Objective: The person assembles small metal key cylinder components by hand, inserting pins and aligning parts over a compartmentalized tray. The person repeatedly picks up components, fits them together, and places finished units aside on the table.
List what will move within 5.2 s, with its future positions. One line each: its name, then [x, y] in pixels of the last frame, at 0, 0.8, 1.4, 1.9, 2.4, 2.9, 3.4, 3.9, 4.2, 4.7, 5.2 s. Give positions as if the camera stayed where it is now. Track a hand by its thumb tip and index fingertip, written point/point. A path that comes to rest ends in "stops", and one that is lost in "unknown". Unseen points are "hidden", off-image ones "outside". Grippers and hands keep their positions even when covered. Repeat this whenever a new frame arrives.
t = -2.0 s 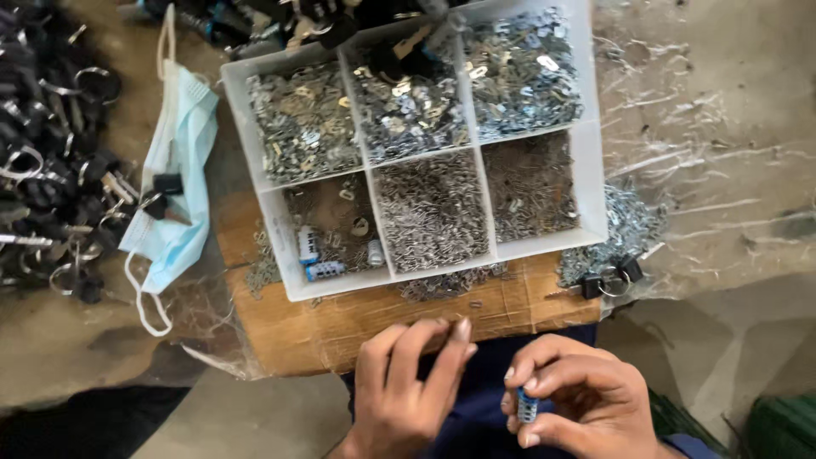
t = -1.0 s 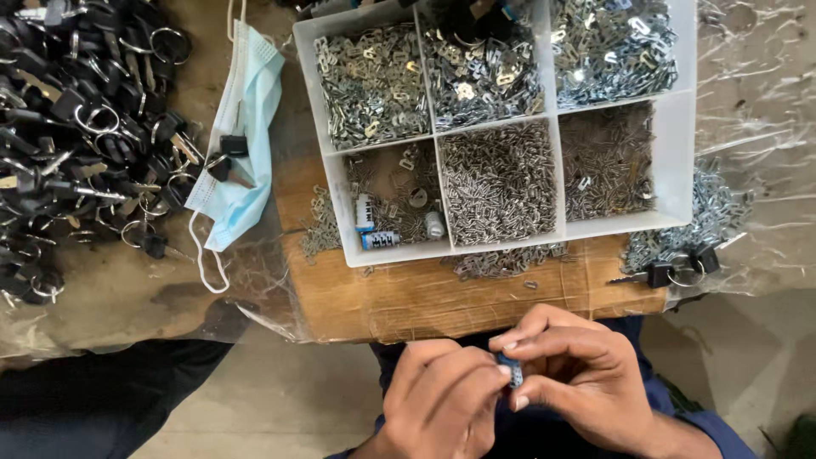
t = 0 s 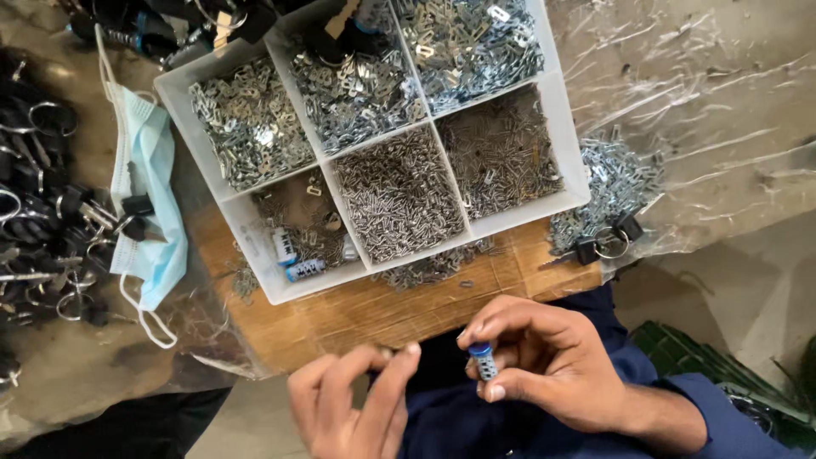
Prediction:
blue-capped lock cylinder: [485, 362] [535, 367] [532, 349] [576, 358] [600, 334] [548, 346] [509, 388] [504, 365] [507, 359] [511, 357] [579, 346]
left hand: [391, 370]/[396, 349] [493, 356]/[480, 327] [513, 363]/[517, 354] [574, 359]/[568, 335] [559, 288]/[556, 243] [527, 344]/[521, 342] [489, 379]/[479, 357] [456, 337]/[432, 303] [422, 344]/[424, 339] [516, 371]/[497, 359] [559, 346]/[553, 322]
right hand: [493, 384]/[485, 340] [537, 397]/[531, 353] [542, 368]/[536, 328] [583, 378]/[582, 337] [603, 359]/[605, 316] [557, 371]/[553, 330] [519, 410]/[506, 371] [509, 384]/[501, 346] [511, 384]/[504, 340] [523, 377]/[511, 337] [583, 380]/[578, 331]

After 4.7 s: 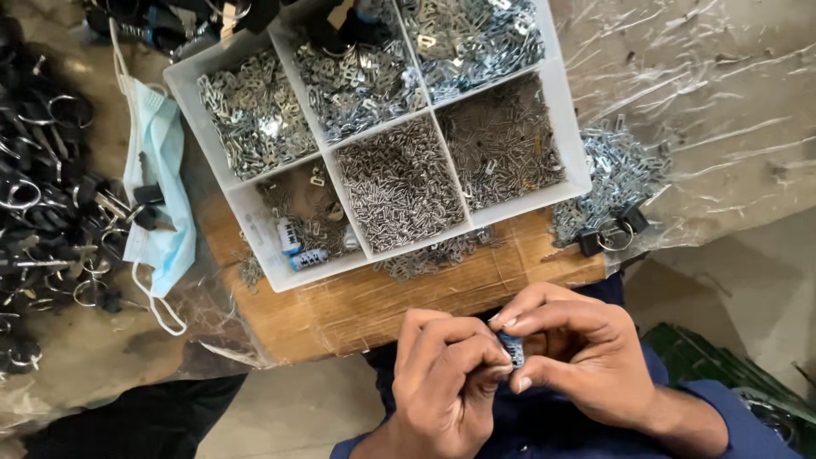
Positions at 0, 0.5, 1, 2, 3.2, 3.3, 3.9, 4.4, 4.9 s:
blue-capped lock cylinder: [511, 348] [580, 337] [598, 340] [706, 300] [328, 326] [299, 328] [308, 308] [355, 346] [316, 345]
black-headed keys on a ring: [613, 233] [613, 233] [613, 233] [629, 230] [305, 403] [315, 390] [322, 364] [341, 372] [313, 378]
left hand: [512, 358]/[494, 346] [557, 335]/[550, 310] [548, 298]/[534, 248] [599, 278]/[620, 243] [296, 381]/[283, 377] [304, 370]/[288, 365] [307, 329]/[290, 326] [311, 377]/[304, 359] [287, 377]/[279, 365]
right hand: [523, 368]/[511, 327] [584, 371]/[579, 322] [599, 365]/[601, 318] [725, 329]/[706, 291] [331, 338]/[285, 325] [331, 334]/[292, 321] [343, 324]/[306, 306] [355, 339]/[349, 319] [353, 342]/[309, 333]

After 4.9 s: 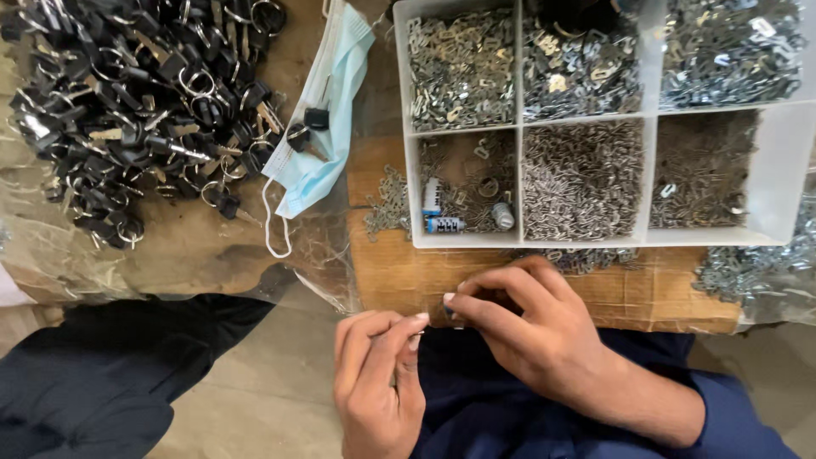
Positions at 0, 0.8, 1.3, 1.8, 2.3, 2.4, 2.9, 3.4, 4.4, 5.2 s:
blue-capped lock cylinder: [450, 310] [448, 293] [476, 333] [440, 386] [559, 398] [596, 429] hidden hidden hidden hidden
black-headed keys on a ring: [416, 339] [451, 335] [330, 382] [397, 389] [492, 378] [556, 400] hidden hidden hidden hidden
blue-capped lock cylinder: [431, 196] [431, 196] [431, 196] [431, 196] [431, 196] [431, 196] [431, 196] [491, 197] [628, 200] [606, 216]
left hand: [413, 330]/[411, 317] [460, 311]/[454, 313] [352, 364]/[366, 351] [405, 399]/[391, 400] [542, 394]/[517, 375] outside/[595, 383] unknown
right hand: [480, 318]/[456, 296] [483, 313]/[460, 287] [481, 327]/[482, 309] [448, 375]/[452, 362] [557, 398]/[582, 381] [624, 408]/[655, 392] outside [689, 317]/[704, 280] [704, 187]/[703, 138] [660, 232]/[688, 187]

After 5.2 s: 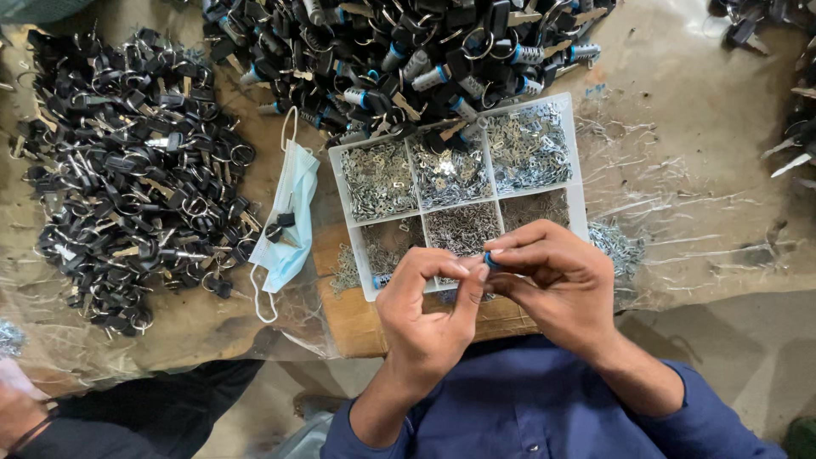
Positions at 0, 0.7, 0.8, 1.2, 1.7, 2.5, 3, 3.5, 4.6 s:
blue-capped lock cylinder: [491, 260] [492, 251] [492, 253] [493, 256] [496, 264] [493, 265] [487, 262] [494, 240] [489, 250]
left hand: [480, 269]/[460, 271] [475, 261]/[468, 253] [475, 260]/[470, 254] [481, 265]/[475, 257] [484, 266]/[480, 265] [484, 270]/[480, 264] [486, 270]/[477, 260] [471, 249]/[466, 239] [477, 261]/[467, 247]
right hand: [495, 278]/[497, 255] [498, 269]/[501, 239] [498, 271]/[500, 240] [499, 272]/[504, 243] [500, 278]/[508, 258] [498, 280]/[509, 263] [495, 278]/[500, 258] [504, 257]/[506, 224] [502, 264]/[501, 237]

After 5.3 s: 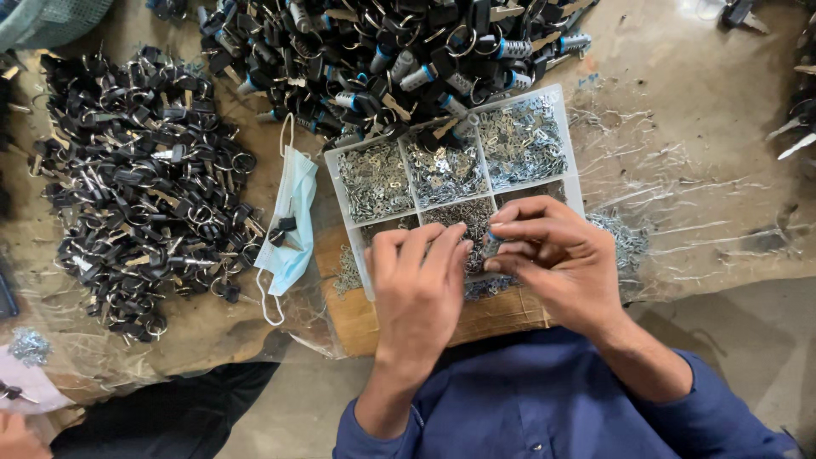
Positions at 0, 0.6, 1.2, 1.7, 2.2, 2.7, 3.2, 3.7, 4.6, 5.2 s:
blue-capped lock cylinder: [493, 242] [489, 251] [494, 242] [487, 255] [497, 237] [492, 239] [493, 240] [499, 258] [653, 403] [670, 340]
left hand: [464, 246]/[459, 231] [477, 264]/[466, 250] [470, 253]/[462, 245] [481, 261]/[470, 253] [471, 252]/[463, 240] [460, 252]/[455, 240] [468, 257]/[461, 250] [477, 287]/[462, 280] unknown
right hand: [497, 260]/[495, 233] [496, 265]/[493, 246] [500, 256]/[501, 226] [493, 265]/[490, 247] [502, 254]/[504, 227] [498, 254]/[500, 227] [499, 257]/[501, 228] [505, 269]/[501, 247] [650, 420]/[667, 397] [664, 359]/[682, 330]

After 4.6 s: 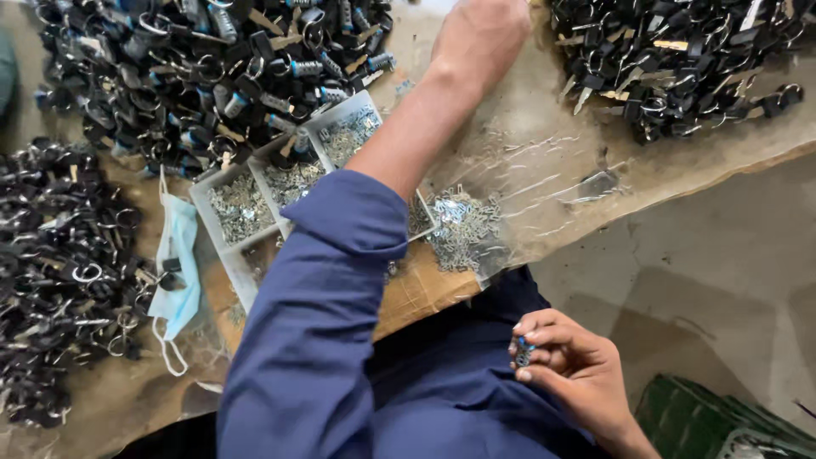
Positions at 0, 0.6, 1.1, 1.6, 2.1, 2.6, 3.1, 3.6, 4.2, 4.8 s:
blue-capped lock cylinder: [523, 351] [522, 285] [491, 232] [497, 248] [468, 307] [383, 355] [353, 370] [353, 358] [400, 339] [384, 357]
black-headed keys on a ring: hidden [402, 367] [479, 258] [489, 250] stops
right hand: [527, 370]/[530, 339] [523, 305]/[526, 271] [488, 251]/[499, 221] [494, 265]/[504, 237] [467, 331]/[469, 292] [388, 374]/[379, 346] [358, 382]/[350, 359] [358, 370]/[350, 349] [405, 355]/[397, 323] [392, 376]/[382, 346]

